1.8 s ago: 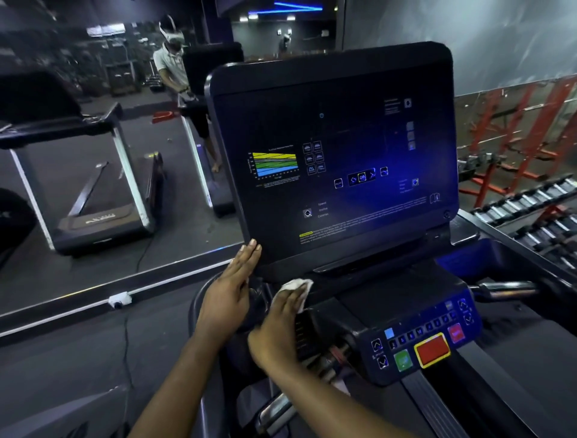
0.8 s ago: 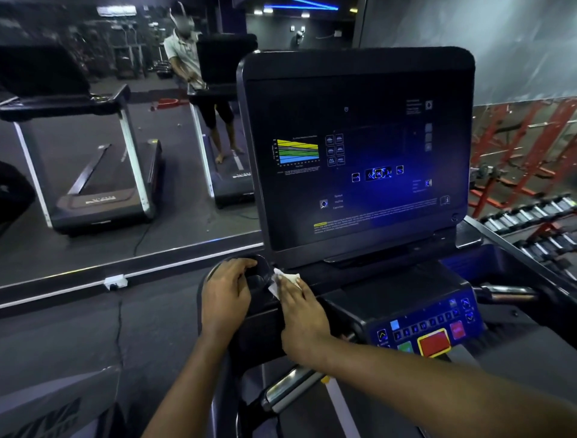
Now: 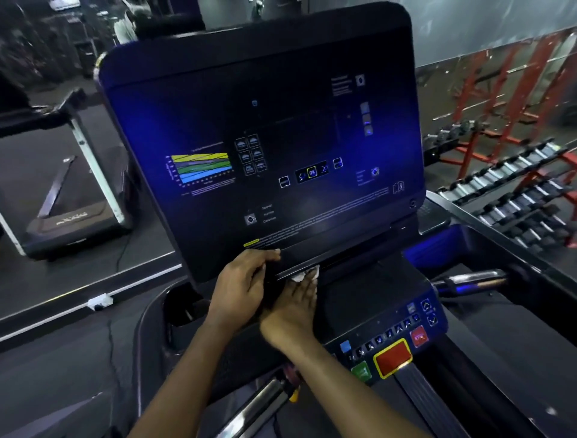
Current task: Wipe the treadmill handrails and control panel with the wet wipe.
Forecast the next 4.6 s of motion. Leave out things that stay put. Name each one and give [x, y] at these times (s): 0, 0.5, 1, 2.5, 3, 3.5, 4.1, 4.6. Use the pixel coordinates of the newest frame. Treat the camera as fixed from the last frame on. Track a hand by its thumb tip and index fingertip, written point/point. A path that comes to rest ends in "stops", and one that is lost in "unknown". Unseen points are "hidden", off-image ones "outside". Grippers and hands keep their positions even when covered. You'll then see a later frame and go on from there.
white wet wipe: [306, 275] [399, 231] [419, 217] outside [395, 9] [388, 27] [374, 21] [366, 31]
left hand: [258, 265]/[276, 255] [317, 262]/[329, 251] [337, 253]/[341, 250] [308, 30]/[291, 5] [302, 27]/[290, 15] [301, 29]/[291, 16] [269, 36]/[249, 23] [270, 37]/[253, 19]
right hand: [265, 304]/[301, 270] [370, 256]/[393, 233] [406, 231]/[405, 217] outside [362, 28]/outside [361, 64]/[382, 21] [338, 52]/[368, 12] [338, 66]/[359, 22]

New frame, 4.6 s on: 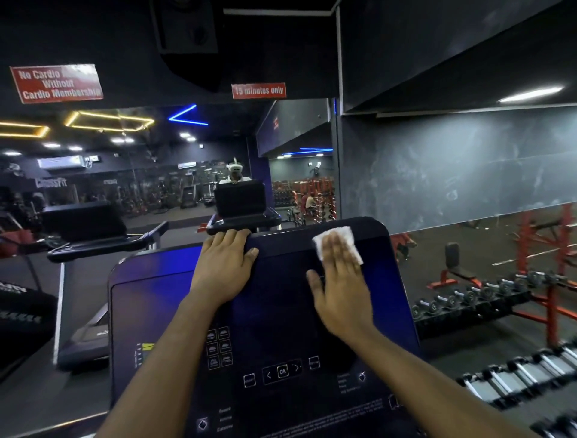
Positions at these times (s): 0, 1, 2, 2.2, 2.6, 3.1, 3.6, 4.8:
white wet wipe: [336, 245] [288, 246] [295, 245] [242, 257] [245, 252] [225, 256] [181, 262] [119, 285]
left hand: [252, 247]/[246, 231] [206, 254]/[207, 239] [160, 253]/[165, 244] [153, 260]/[162, 246] [150, 260]/[157, 245] [140, 266]/[147, 244] [105, 331]/[105, 298] [138, 317]/[122, 278]
right hand: [311, 271]/[331, 237] [258, 273]/[285, 237] [255, 250]/[294, 229] [220, 291]/[239, 250] [219, 277]/[242, 241] [190, 282]/[220, 246] [160, 291]/[175, 253] [144, 264]/[130, 266]

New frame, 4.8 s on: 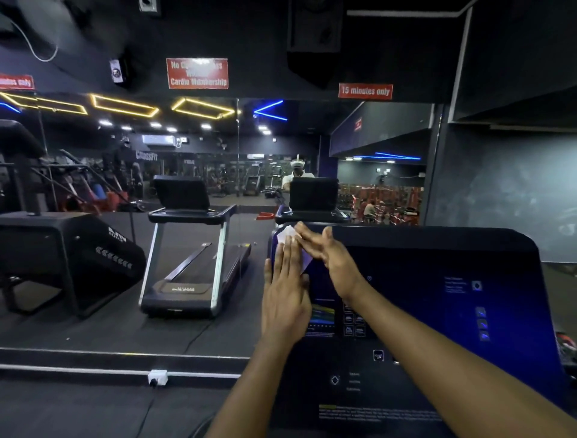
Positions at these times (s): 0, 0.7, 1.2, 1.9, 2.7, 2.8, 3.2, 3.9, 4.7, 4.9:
white wet wipe: [292, 244] [302, 288] [306, 288] [291, 277] [309, 250] [318, 281] [311, 268] [330, 266] [327, 270] [319, 259]
left hand: [300, 274]/[293, 239] [309, 316]/[298, 280] [317, 303]/[300, 277] [310, 292]/[285, 268] [328, 266]/[305, 239] [339, 302]/[315, 272] [335, 284]/[306, 258] [347, 285]/[328, 254] [340, 292]/[327, 260] [345, 275]/[315, 250]
right hand: [323, 230]/[297, 230] [340, 231]/[344, 228] [341, 231]/[345, 231] [341, 230]/[344, 231] [347, 228]/[341, 222] [348, 227]/[341, 221] [349, 227]/[342, 220] [378, 223]/[374, 231] stops

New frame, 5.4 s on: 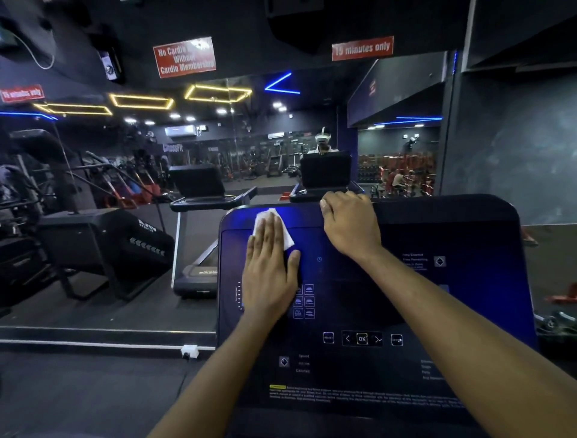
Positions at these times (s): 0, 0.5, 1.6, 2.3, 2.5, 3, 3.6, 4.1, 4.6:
white wet wipe: [272, 229] [321, 277] [317, 284] [359, 282] [338, 238] [363, 258] [463, 254] [482, 234] [479, 269]
left hand: [290, 249]/[271, 218] [329, 304]/[326, 266] [298, 274]/[299, 245] [279, 256]/[284, 230] [277, 255]/[282, 230] [303, 260]/[301, 232] [324, 268]/[313, 236] [346, 273]/[338, 240] [359, 289]/[351, 252]
right hand: [327, 200]/[327, 208] [327, 197]/[325, 213] [331, 299]/[328, 272] [339, 307]/[362, 279] [312, 261]/[342, 236] [340, 288]/[362, 256] [433, 271]/[468, 252] [440, 248]/[483, 229] [448, 294]/[481, 268]

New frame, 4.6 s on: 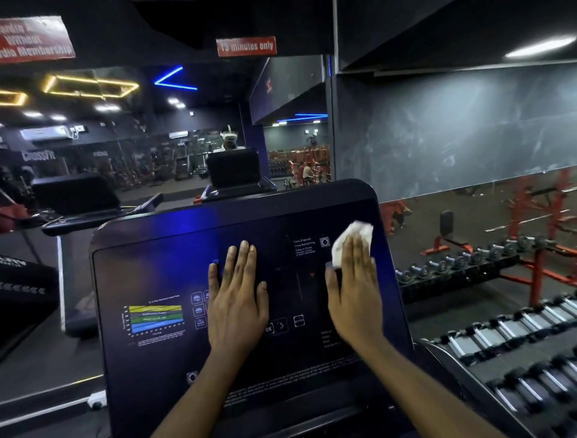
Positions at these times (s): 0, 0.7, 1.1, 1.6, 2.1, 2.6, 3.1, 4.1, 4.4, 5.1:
white wet wipe: [352, 243] [373, 261] [363, 261] [282, 296] [267, 327] [244, 313] [208, 290] [115, 314] [124, 401] [147, 411]
left hand: [259, 282]/[247, 248] [266, 324]/[260, 293] [253, 331]/[258, 311] [203, 340]/[193, 311] [166, 354]/[146, 326] [129, 359]/[112, 330] [105, 380]/[93, 346] outside/[106, 409] outside/[109, 416] [107, 431]/[97, 392]
right hand: [332, 269]/[354, 241] [348, 279]/[375, 257] [337, 282]/[363, 258] [268, 330]/[276, 294] [259, 365]/[262, 327] [235, 346]/[238, 309] [199, 325]/[203, 288] [106, 364]/[109, 313] outside/[116, 396] outside/[136, 413]

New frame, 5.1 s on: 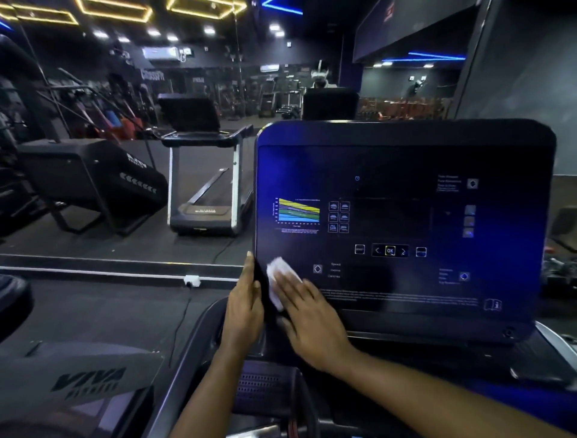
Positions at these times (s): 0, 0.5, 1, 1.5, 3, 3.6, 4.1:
white wet wipe: [282, 280] [311, 291] [340, 269] [383, 242] [410, 291] [522, 272] [520, 269]
left hand: [254, 283]/[249, 256] [260, 278]/[252, 249] [268, 279]/[264, 251] [277, 276]/[275, 247] [330, 261]/[338, 230] [358, 255]/[363, 228] [378, 255]/[382, 226]
right hand: [280, 316]/[277, 278] [306, 322]/[307, 287] [331, 296]/[336, 265] [357, 264]/[380, 240] [387, 314]/[410, 289] [477, 261]/[518, 265] [474, 266]/[519, 262]

